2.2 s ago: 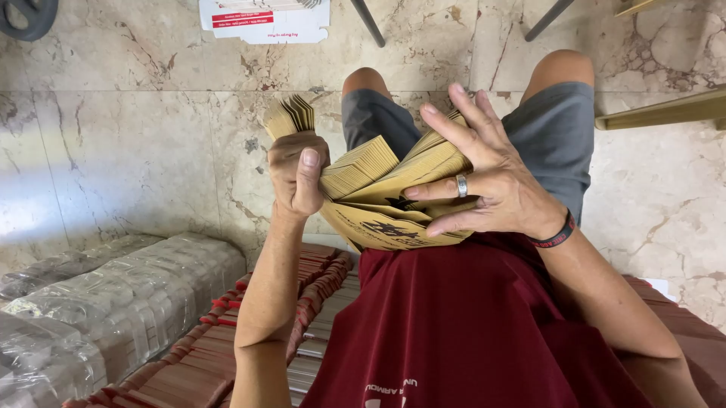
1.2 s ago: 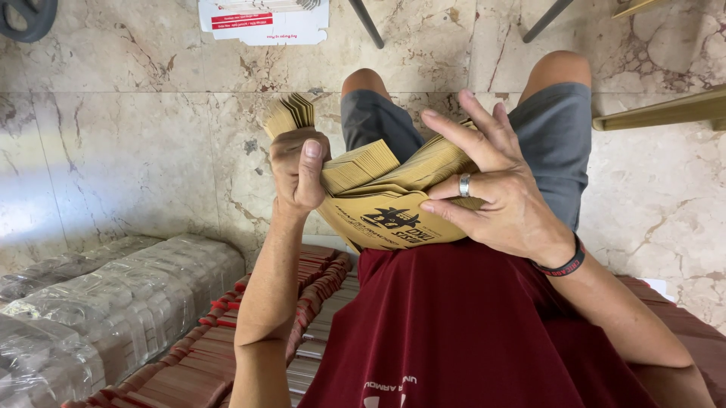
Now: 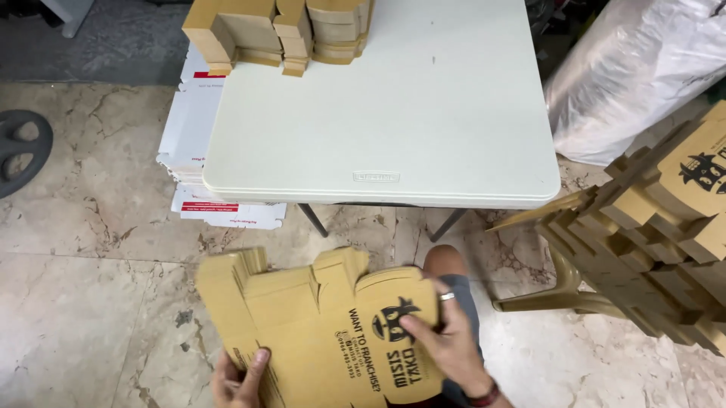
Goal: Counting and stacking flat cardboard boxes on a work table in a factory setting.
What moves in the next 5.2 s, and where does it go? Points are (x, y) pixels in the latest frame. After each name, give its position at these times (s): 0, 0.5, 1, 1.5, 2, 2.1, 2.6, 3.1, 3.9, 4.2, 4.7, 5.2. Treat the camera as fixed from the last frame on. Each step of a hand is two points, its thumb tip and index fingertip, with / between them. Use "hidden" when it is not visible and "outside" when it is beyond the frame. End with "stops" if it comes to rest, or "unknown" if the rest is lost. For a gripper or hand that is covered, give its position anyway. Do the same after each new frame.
bundle of flat brown boxes: (323, 334) (481, 131) (471, 135) stops
flat brown printed box blank: hidden outside outside outside outside outside (478, 111) (465, 107) hidden hidden hidden hidden
bundle of flat brown boxes: (281, 23) (281, 23) (281, 23) (281, 23) (281, 23) (281, 23) (281, 23) (281, 23) outside outside outside (302, 255)
left hand: (263, 350)/(248, 331) (427, 96)/(396, 97) (366, 14)/outside (361, 5)/outside outside (434, 81)/(432, 71) (416, 214)/(403, 134) (357, 126)/(325, 60) outside outside outside (265, 251)/(274, 258)
right hand: (405, 321)/(411, 279) (550, 101)/(557, 88) (570, 87)/(637, 56) (514, 92)/(554, 45) outside (454, 1)/outside (550, 133)/(585, 127) (530, 78)/(545, 84) outside outside outside (393, 256)/(436, 275)

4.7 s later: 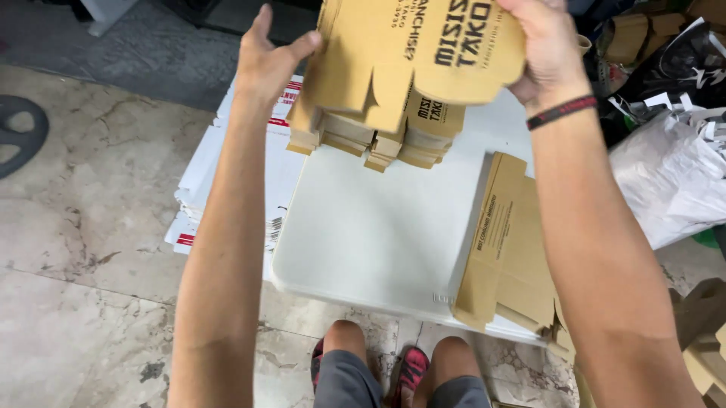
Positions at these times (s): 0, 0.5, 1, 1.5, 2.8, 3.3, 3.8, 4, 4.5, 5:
bundle of flat brown boxes: (403, 45) outside outside outside outside outside outside outside outside outside
left hand: (317, 34)/(264, 11) (362, 387)/(356, 387) outside outside outside outside outside outside outside outside
right hand: outside (489, 407)/outside outside (412, 389)/outside outside outside outside outside outside outside

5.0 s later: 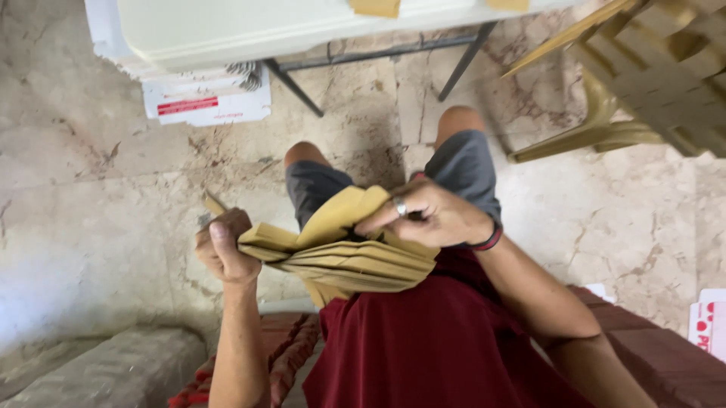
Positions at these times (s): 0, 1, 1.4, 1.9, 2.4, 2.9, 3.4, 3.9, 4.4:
right hand: (380, 230)/(357, 225) (389, 257)/(374, 230) (384, 247)/(374, 232) (384, 221)/(360, 203) (377, 261)/(349, 222) (382, 243)/(360, 230) (380, 262)/(358, 226) (379, 264)/(355, 225) (378, 256)/(357, 224)

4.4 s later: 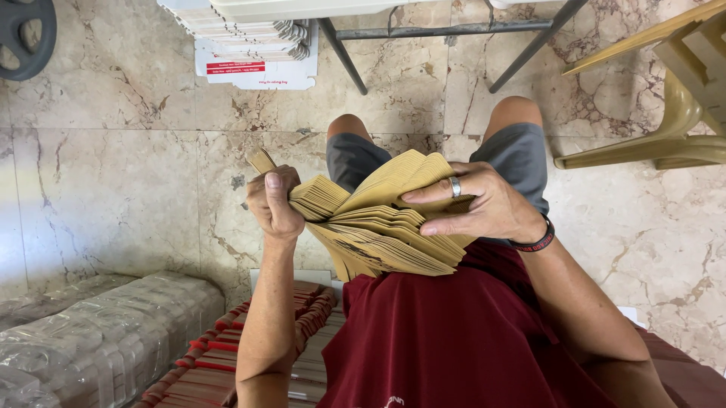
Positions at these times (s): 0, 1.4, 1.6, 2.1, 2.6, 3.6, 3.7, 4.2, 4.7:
left hand: (272, 178)/(296, 210) (276, 176)/(283, 209) (277, 176)/(283, 209) (276, 175)/(284, 208) (280, 176)/(287, 209) (284, 173)/(289, 206) (284, 174)/(290, 207) (287, 173)/(288, 205) (289, 170)/(289, 202)
right hand: (423, 233)/(408, 197) (412, 251)/(395, 196) (413, 249)/(396, 196) (413, 245)/(396, 196) (409, 270)/(383, 203) (409, 203)/(377, 202) (413, 210)/(377, 204) (399, 261)/(382, 206) (401, 245)/(386, 205)

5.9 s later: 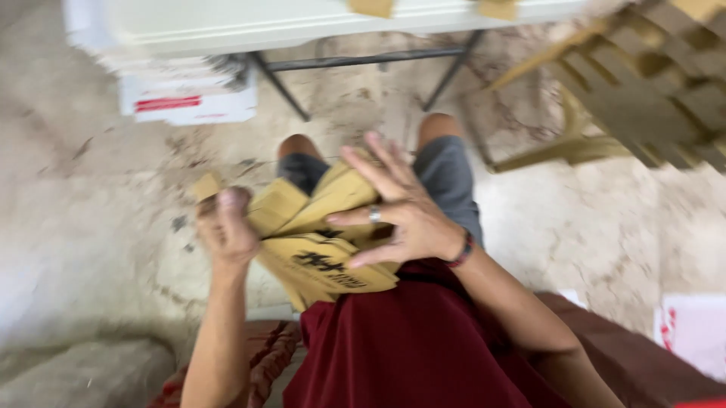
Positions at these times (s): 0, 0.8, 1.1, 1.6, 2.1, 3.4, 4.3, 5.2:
bundle of flat brown boxes: (318, 236) (311, 253) (310, 256) (324, 259) (329, 236) (388, 257) (377, 172) (388, 220)
few flat brown box blanks: hidden hidden hidden hidden (322, 248) (331, 190) outside outside
left hand: (227, 197)/(253, 211) (227, 220)/(237, 252) (228, 222)/(240, 253) (273, 193)/(287, 232) (264, 237)/(260, 226) (215, 153)/(199, 170) outside (405, 216)/(460, 158)
right hand: (346, 266)/(329, 220) (356, 281)/(335, 239) (358, 285)/(335, 242) (361, 242)/(336, 158) (386, 205)/(366, 211) (455, 234)/(427, 230) (423, 172)/(450, 169) (419, 231)/(464, 220)

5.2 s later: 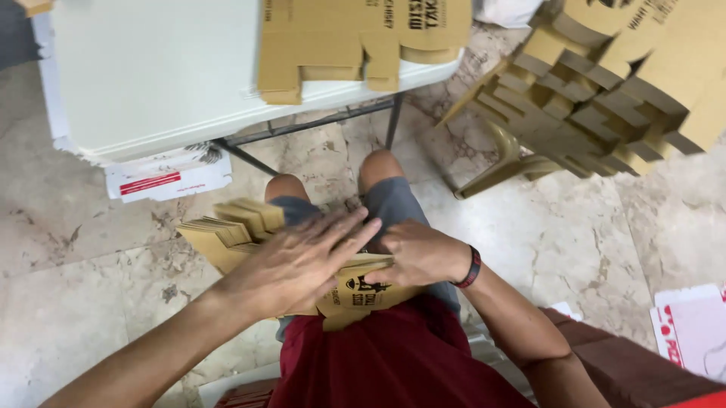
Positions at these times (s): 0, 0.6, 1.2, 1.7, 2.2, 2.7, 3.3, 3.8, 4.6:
bundle of flat brown boxes: (323, 278) (308, 266) outside (350, 7) (360, 87) outside outside (412, 17) outside
left hand: (334, 272)/(369, 216) (297, 247)/(308, 225) outside outside (324, 2)/(315, 2) outside (340, 57)/(315, 19) (428, 147)/(421, 122) outside
right hand: (361, 281)/(401, 263) (391, 279)/(387, 259) outside (371, 131)/(355, 128) (402, 117)/(422, 105) outside (413, 8)/outside unknown

